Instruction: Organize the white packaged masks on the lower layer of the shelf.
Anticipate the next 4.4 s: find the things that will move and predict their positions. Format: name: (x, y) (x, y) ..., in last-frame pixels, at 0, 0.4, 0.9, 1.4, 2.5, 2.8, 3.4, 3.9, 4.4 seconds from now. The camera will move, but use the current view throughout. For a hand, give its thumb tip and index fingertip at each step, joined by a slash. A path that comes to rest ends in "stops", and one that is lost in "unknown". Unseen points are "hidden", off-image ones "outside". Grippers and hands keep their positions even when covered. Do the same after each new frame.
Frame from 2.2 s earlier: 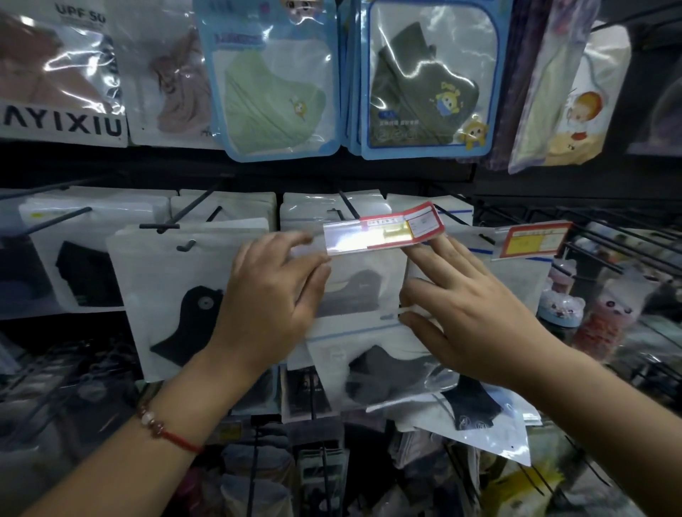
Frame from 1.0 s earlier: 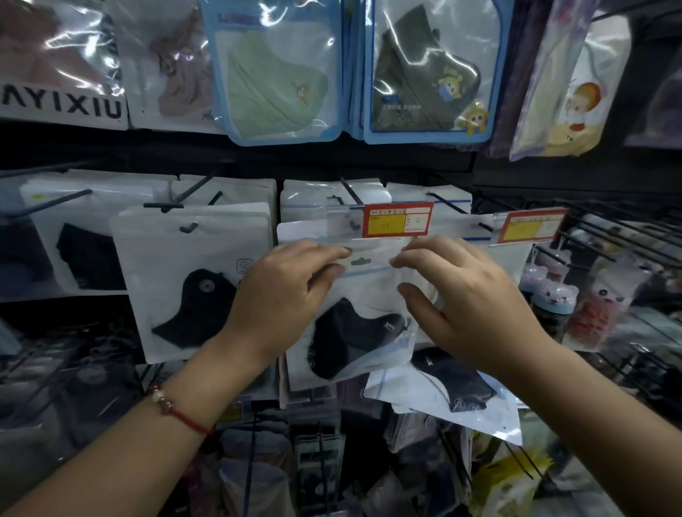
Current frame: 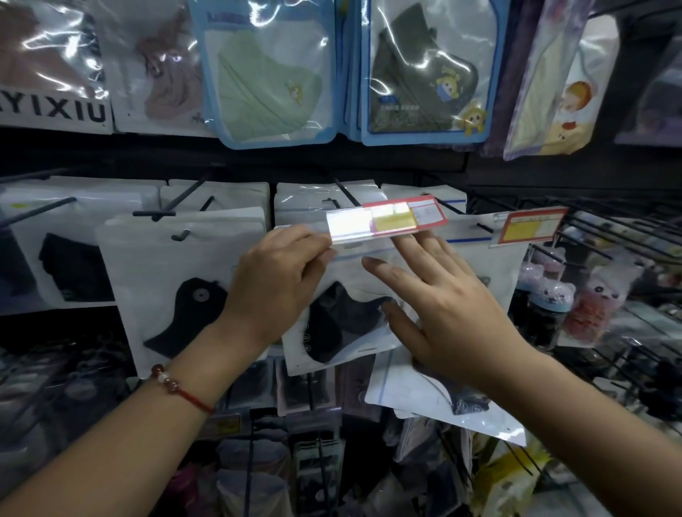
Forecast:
white pouch with black mask: (341, 309) (353, 306) (347, 291) (339, 303) (337, 285) stops
white pouch with black logo mask: (442, 394) (442, 394) (442, 394) (442, 394) (442, 394) (442, 394) (441, 378) (429, 379) (442, 386)
white pouch with pale mask: hidden hidden hidden hidden hidden hidden (531, 382) (507, 385) (464, 394)
red and yellow price tag in clear holder: (396, 217) (397, 211) (396, 215) (375, 224) stops
left hand: (328, 249)/(329, 239) (333, 236)/(332, 236) (325, 244)/(322, 231) (318, 267)/(321, 250) (448, 385)/(448, 367) (458, 440)/(466, 387) (451, 406)/(455, 394) (428, 421)/(442, 385) (433, 432)/(446, 391)
right hand: (394, 298)/(375, 256) (395, 295)/(377, 256) (397, 293)/(382, 259) (415, 287)/(409, 285) (420, 309)/(417, 313) (464, 333)/(462, 339) (495, 336)/(485, 336) (515, 378)/(503, 360) (509, 410)/(512, 381)

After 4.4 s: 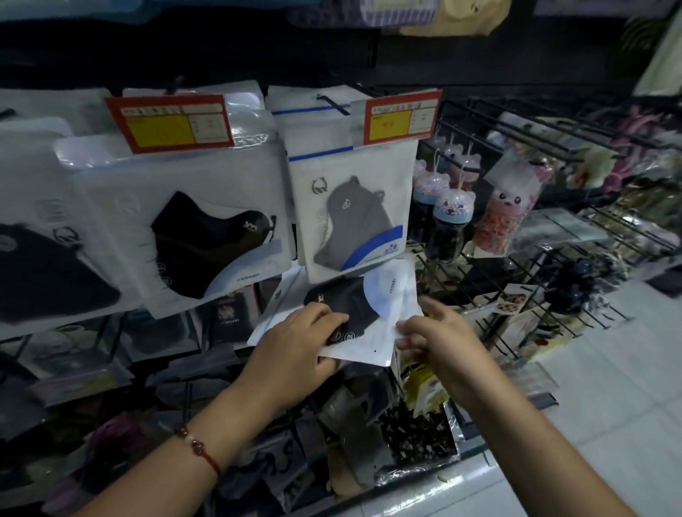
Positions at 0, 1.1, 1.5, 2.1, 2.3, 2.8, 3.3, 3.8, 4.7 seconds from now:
white pouch with black logo mask: (352, 311) (289, 396) (205, 394) (104, 434) (103, 417) (144, 339) (181, 309) (197, 301) (174, 289)
white pouch with pale mask: (357, 318) (262, 392) (152, 368) (30, 360) (21, 356) outside (17, 257) (157, 204) (143, 172)
red and yellow price tag in clear holder: (170, 124) (170, 124) (170, 124) (170, 124) (170, 124) (170, 124) (167, 78) (173, 69) (174, 72)
left hand: (329, 357)/(344, 317) (139, 324)/(206, 333) (142, 355)/(159, 351) (70, 356)/(67, 353) (70, 350)/(81, 341) outside (37, 225)/(38, 178) (151, 159)/(164, 134) (141, 230)/(153, 185)
right hand: (399, 328)/(410, 299) (348, 390)/(337, 371) (297, 343)/(342, 300) (70, 344)/(86, 286) (82, 333)/(87, 302) (148, 248)/(171, 236) (174, 243)/(207, 237) (189, 232)/(214, 221) (193, 208)/(209, 204)

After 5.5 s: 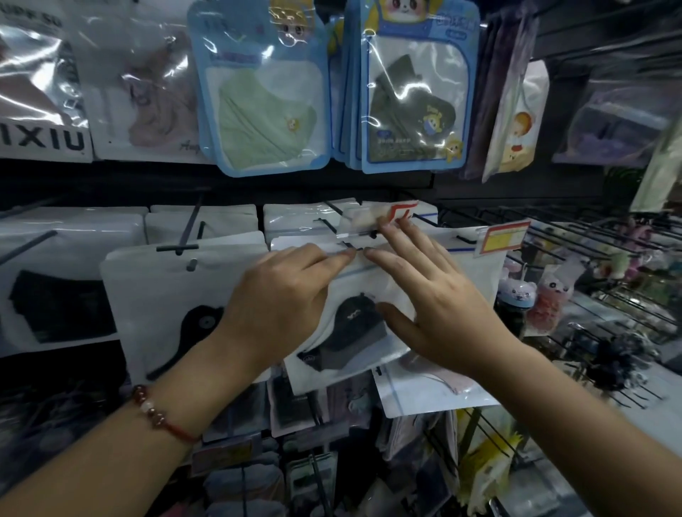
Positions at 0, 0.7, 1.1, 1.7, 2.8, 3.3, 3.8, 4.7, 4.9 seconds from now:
white pouch with black logo mask: (343, 320) (344, 306) (344, 303) (361, 303) (361, 303) (361, 303) (361, 303) hidden hidden
white pouch with pink mask: (432, 384) (432, 384) (432, 384) (445, 375) (483, 412) (476, 440) (470, 405) (372, 336) (377, 328)
red and yellow price tag in clear holder: (382, 216) (387, 220) (380, 245) (380, 245) (380, 245) (380, 245) (380, 245) (376, 223) (380, 216)
left hand: (320, 273)/(346, 247) (316, 261)/(340, 232) (345, 348)/(348, 305) (418, 425)/(416, 393) (460, 421)/(470, 422) (401, 392)/(397, 384) (391, 364)/(391, 360) (344, 269)/(353, 257) (349, 258)/(356, 248)
right hand: (381, 300)/(372, 249) (375, 308)/(368, 271) (391, 353)/(382, 311) (472, 416)/(457, 389) (465, 375)/(447, 342) (458, 393)/(451, 381) (446, 350)/(442, 325) (397, 290)/(378, 248) (403, 291)/(386, 244)

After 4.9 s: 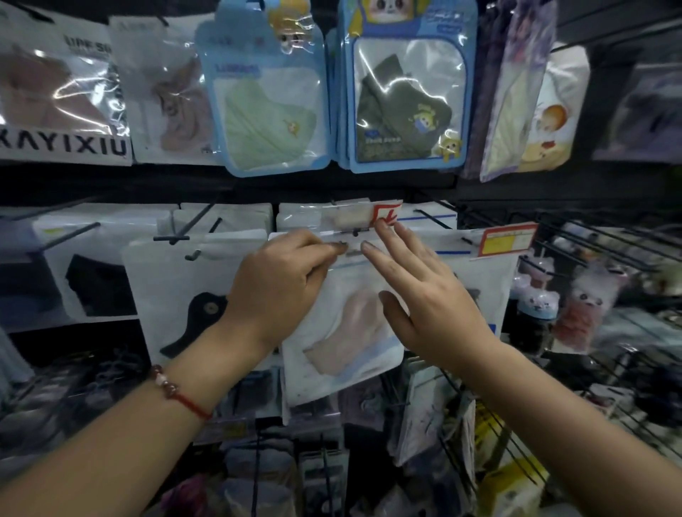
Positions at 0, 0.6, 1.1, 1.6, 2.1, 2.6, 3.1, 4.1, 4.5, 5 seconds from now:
white pouch with pink mask: (343, 322) (346, 305) (344, 305) (330, 286) stops
red and yellow price tag in clear holder: (368, 214) (371, 213) (366, 225) (364, 240) (364, 240) hidden hidden hidden hidden hidden
left hand: (330, 254)/(340, 245) (317, 261)/(320, 243) (308, 287)/(305, 248) (292, 237)/(277, 159) outside outside outside outside outside outside
right hand: (387, 290)/(369, 242) (385, 290)/(369, 241) (390, 299)/(375, 253) (380, 211)/(355, 129) (62, 86)/outside outside outside outside outside outside

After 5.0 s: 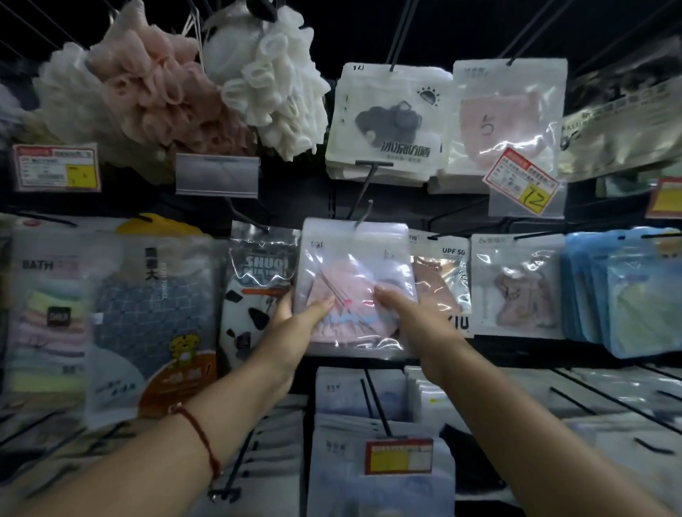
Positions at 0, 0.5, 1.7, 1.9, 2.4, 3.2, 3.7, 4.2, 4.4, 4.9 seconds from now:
bunch of clear pouches with pink MASK mask: (354, 290) (357, 295) (357, 295) (353, 295) (354, 294) (290, 294) stops
left hand: (338, 299)/(329, 289) (349, 298)/(332, 274) (362, 266)/(324, 209) (348, 286)/(316, 270) (355, 296)/(314, 264) (510, 333)/(501, 277) (480, 343)/(450, 289) (462, 343)/(442, 295) (471, 339)/(456, 291) (592, 340)/(561, 283)
right hand: (372, 293)/(374, 303) (384, 295)/(384, 289) (366, 269)/(395, 219) (378, 286)/(390, 277) (382, 287)/(387, 279) (558, 348)/(542, 296) (542, 347)/(518, 299) (512, 345)/(501, 298) (517, 342)/(505, 290) (617, 345)/(594, 290)

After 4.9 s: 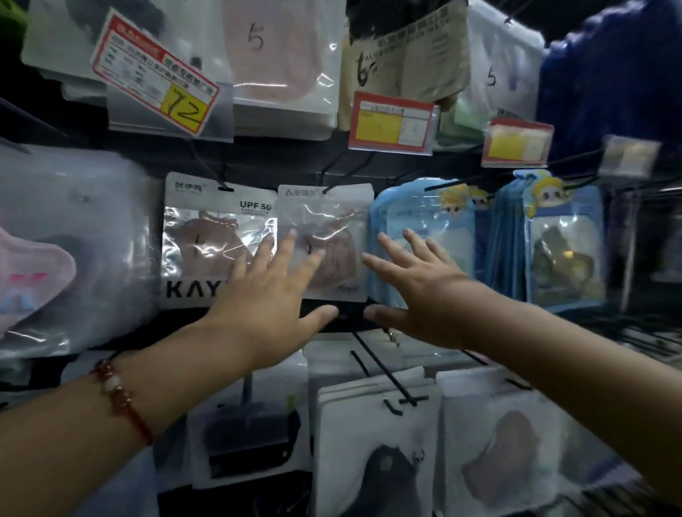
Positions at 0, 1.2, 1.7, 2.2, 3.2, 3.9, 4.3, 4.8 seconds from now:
blue pouches with light green mask: (426, 235) (426, 244) (420, 248) stops
left hand: (336, 302)/(322, 238) (423, 276)/(406, 227) (419, 261)/(406, 255) (416, 270)/(399, 215) (414, 303)/(388, 253) (498, 331)/(461, 264) (581, 296)/(546, 236) (581, 281)/(558, 227)
right hand: (361, 306)/(359, 245) (423, 282)/(420, 240) (426, 263)/(458, 230) (420, 274)/(442, 216) (432, 294)/(423, 233) (527, 334)/(498, 263) (620, 300)/(586, 235) (609, 282)/(584, 221)

